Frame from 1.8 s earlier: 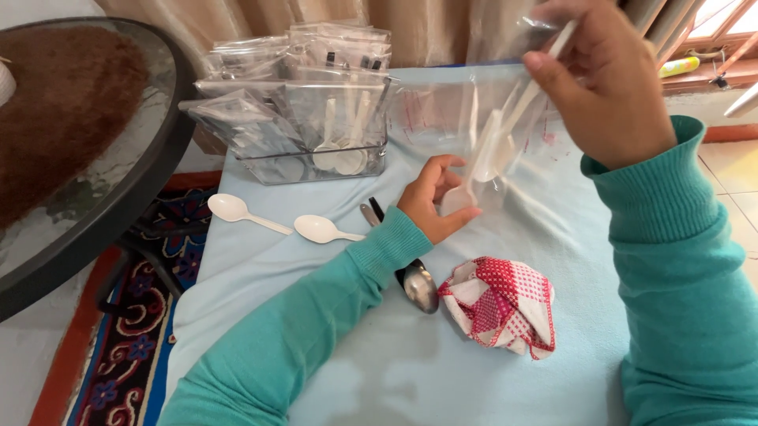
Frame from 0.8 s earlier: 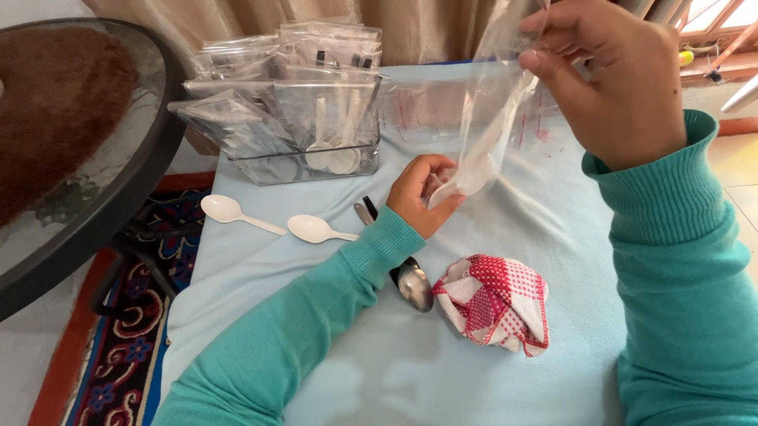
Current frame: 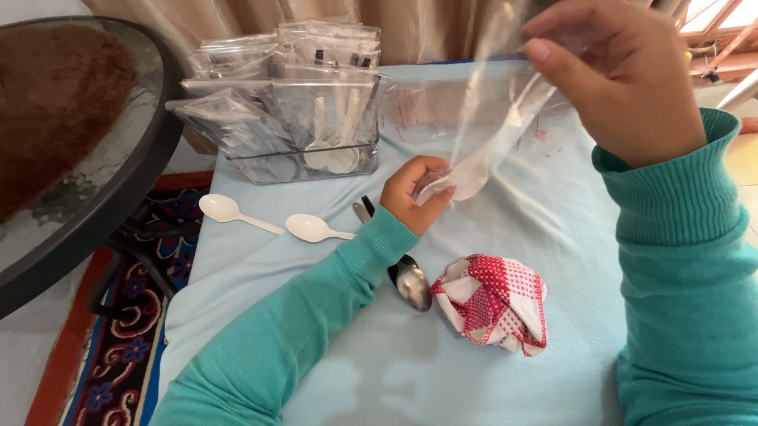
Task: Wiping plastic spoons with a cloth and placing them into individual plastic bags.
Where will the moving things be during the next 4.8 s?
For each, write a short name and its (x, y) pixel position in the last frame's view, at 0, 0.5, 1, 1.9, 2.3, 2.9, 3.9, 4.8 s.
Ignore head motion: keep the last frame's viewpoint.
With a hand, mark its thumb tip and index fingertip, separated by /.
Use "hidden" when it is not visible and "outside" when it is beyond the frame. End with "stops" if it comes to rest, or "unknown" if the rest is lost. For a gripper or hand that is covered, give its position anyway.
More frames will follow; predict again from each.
clear plastic bag with two white spoons: (488, 124) (478, 126) (491, 120) (488, 123) (489, 123) (480, 123) (459, 135) (435, 131)
left hand: (451, 188)/(449, 170) (452, 181)/(449, 163) (445, 181)/(443, 161) (436, 172)/(427, 160) (435, 171)/(426, 158) (430, 168)/(427, 161) (437, 168)/(430, 162) (428, 166)/(417, 166)
right hand: (529, 42)/(534, 32) (501, 76)/(513, 50) (529, 39)/(536, 40) (542, 50)/(561, 54) (529, 53)/(543, 58) (521, 50)/(537, 60) (500, 65)/(516, 44) (437, 137)/(447, 120)

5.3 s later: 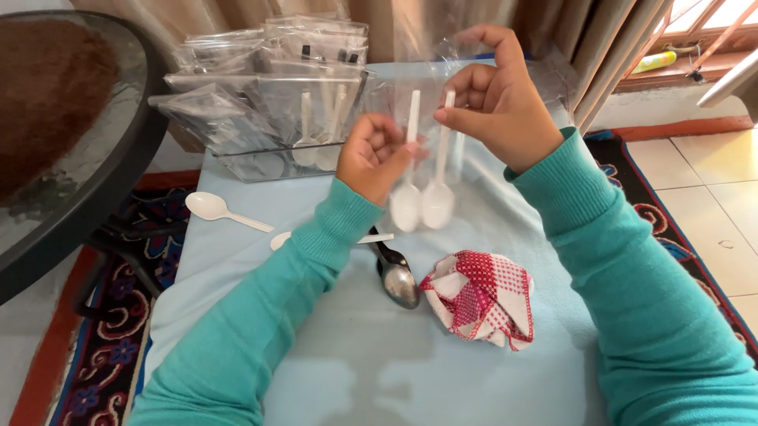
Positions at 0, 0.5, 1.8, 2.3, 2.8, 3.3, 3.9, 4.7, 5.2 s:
clear plastic bag with two white spoons: (426, 148) (415, 148) (429, 148) (431, 163) (410, 115) (331, 122) (337, 107) (359, 109) (340, 108)
left hand: (413, 145)/(397, 138) (397, 127)/(394, 130) (390, 116)/(347, 79) (400, 117)/(391, 117) (317, 143)/(327, 104) (304, 138)/(312, 117) (306, 138)/(296, 67) (316, 121)/(339, 88) (288, 109)/(302, 121)
right hand: (437, 114)/(460, 47) (441, 107)/(467, 84) (453, 107)/(460, 107) (433, 145)/(445, 140) (433, 96)/(431, 103) (350, 108)/(353, 119) (375, 92)/(374, 100) (353, 114)/(375, 133) (333, 127)/(354, 138)

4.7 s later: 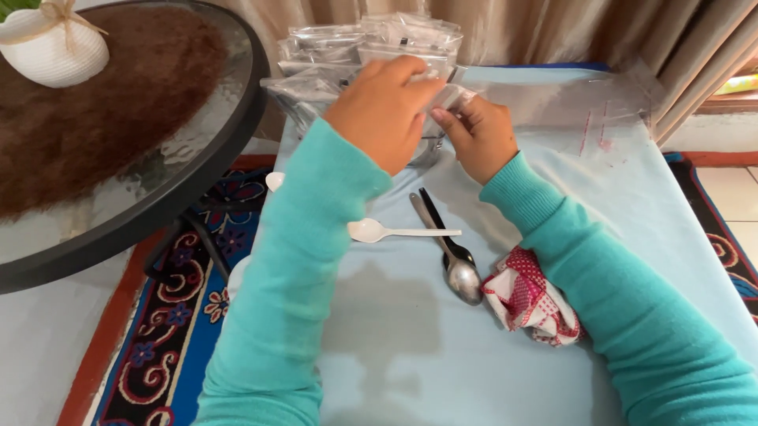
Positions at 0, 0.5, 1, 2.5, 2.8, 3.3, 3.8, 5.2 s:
clear plastic bag with two white spoons: (448, 104) (427, 102) (419, 115) stops
white plastic spoon: (276, 181) (276, 181) (276, 181) (276, 181) hidden hidden hidden (508, 155)
white plastic spoon: (393, 232) (393, 232) (393, 232) (377, 236) (448, 200) hidden hidden (539, 157)
left hand: (410, 112)/(436, 82) (378, 99)/(392, 111) (370, 99)/(387, 100) (303, 94)/(283, 108) (372, 162)/(337, 174) (380, 225)/(337, 236) (435, 227)/(375, 247) (519, 187)/(525, 170)
right hand: (436, 109)/(455, 129) (414, 121)/(431, 133) (449, 126)/(471, 95) (369, 237)/(353, 213) (367, 236)/(348, 210) (423, 208)/(410, 187) (475, 186)/(468, 168) (525, 199)/(540, 168)

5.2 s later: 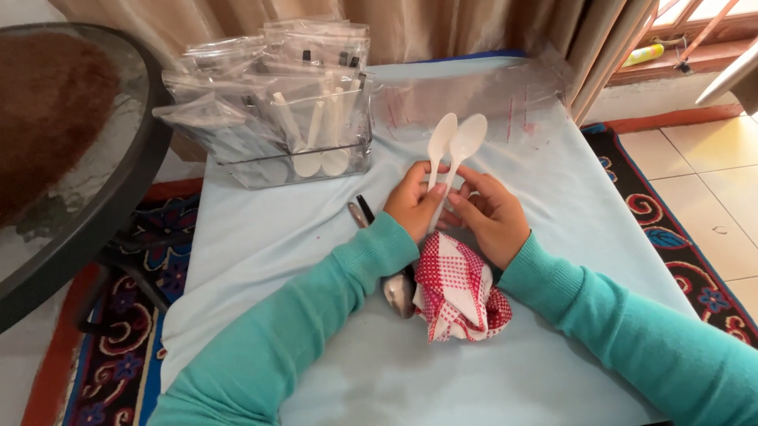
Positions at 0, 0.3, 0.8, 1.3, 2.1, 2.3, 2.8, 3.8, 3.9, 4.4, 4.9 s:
white plastic spoon: (438, 151) (415, 140) (482, 140) (469, 148) (461, 148) (480, 138) (469, 169) hidden hidden hidden hidden
white plastic spoon: (459, 154) (443, 142) (446, 149) (450, 143) (438, 143) (449, 136) (459, 167) (461, 192) stops
red and white checked cloth: (457, 289) (457, 289) (502, 172) (440, 198) (433, 211) (446, 202) (503, 172) (489, 186) (494, 184) (485, 191) (497, 183)
left hand: (445, 186)/(449, 168) (422, 174)/(427, 158) (438, 185)/(448, 174) (449, 191)/(460, 173) (439, 186)/(446, 160) (438, 188)/(444, 161) (447, 201)/(465, 187) (458, 207)/(473, 196) (457, 206)/(473, 195) (456, 214)/(464, 197) (457, 214)/(468, 196)
right hand: (451, 197)/(461, 164) (418, 292)/(416, 239) (475, 196)/(541, 180) (435, 230)/(446, 178) (424, 242)/(437, 195) (441, 214)/(448, 171) (517, 176)/(484, 202) (488, 166)/(492, 153) (496, 157)/(492, 158) (477, 184)/(490, 160) (509, 152)/(497, 159)

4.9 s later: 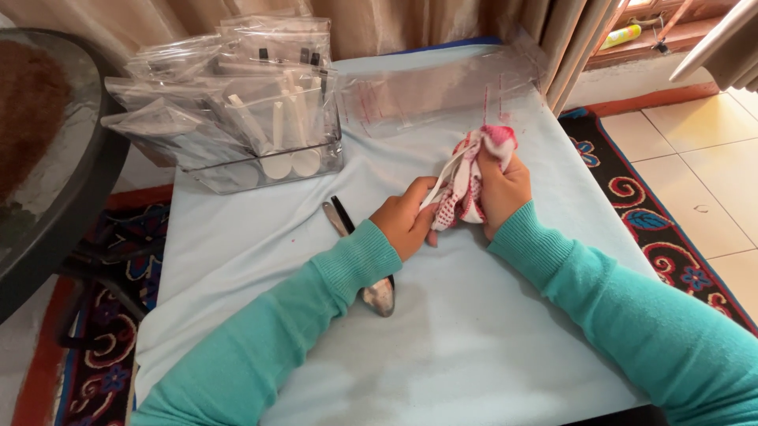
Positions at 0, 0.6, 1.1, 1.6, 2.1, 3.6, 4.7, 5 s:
white plastic spoon: hidden (447, 160) (482, 130) (459, 166) hidden (462, 161) (460, 147) (455, 162)
white plastic spoon: (437, 185) (421, 145) (445, 150) (458, 149) (455, 154) (448, 160) (450, 175) (455, 186)
red and white checked cloth: (474, 175) (529, 145) (485, 169) (458, 199) (458, 195) (464, 192) (470, 193) (468, 199)
left hand: (434, 209)/(444, 190) (411, 177)/(427, 163) (424, 190)/(430, 164) (430, 205)/(448, 187) (428, 205)/(439, 203) (431, 203)/(428, 212) (433, 202)/(436, 218) (447, 212)/(440, 221)
right hand: (483, 143)/(472, 150) (544, 126)/(550, 118) (499, 148)/(485, 131) (441, 192)/(446, 171) (454, 187)/(454, 172) (452, 180)/(460, 165) (469, 159)/(464, 144) (462, 162)/(465, 159)

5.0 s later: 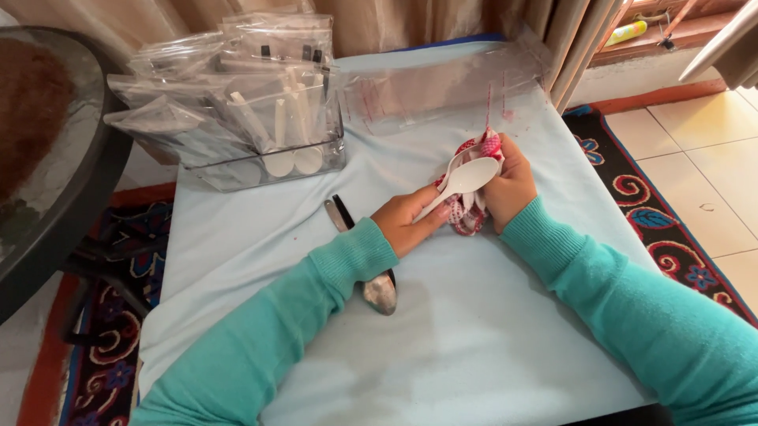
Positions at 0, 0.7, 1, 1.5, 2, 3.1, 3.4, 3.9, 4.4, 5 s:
white plastic spoon: (459, 159) (456, 157) (460, 153) (470, 128) (473, 138) (469, 146) (464, 143) (482, 156) (465, 131) (491, 138)
white plastic spoon: (459, 182) (456, 181) (458, 179) (433, 155) (440, 165) (434, 164) (422, 154) (437, 170) (428, 160) (444, 174)
red and white checked cloth: (473, 195) (469, 198) (475, 193) (468, 182) (481, 171) (479, 176) (490, 166) (476, 193) (466, 191) (472, 199)
left hand: (451, 209)/(444, 217) (451, 203)/(441, 214) (442, 204)/(444, 206) (425, 194)/(432, 171) (433, 198)/(444, 188) (428, 186)/(438, 187) (418, 182)/(426, 184) (429, 193)/(438, 192) (421, 185)/(429, 195) (435, 200)/(435, 205)
right hand: (466, 158)/(469, 155) (464, 162)/(463, 149) (473, 154)/(469, 153) (448, 153)/(455, 161) (487, 129)/(474, 138) (494, 120)/(472, 129) (534, 121)/(502, 128) (486, 142)/(488, 132) (473, 153)/(478, 125) (483, 135)/(476, 147)

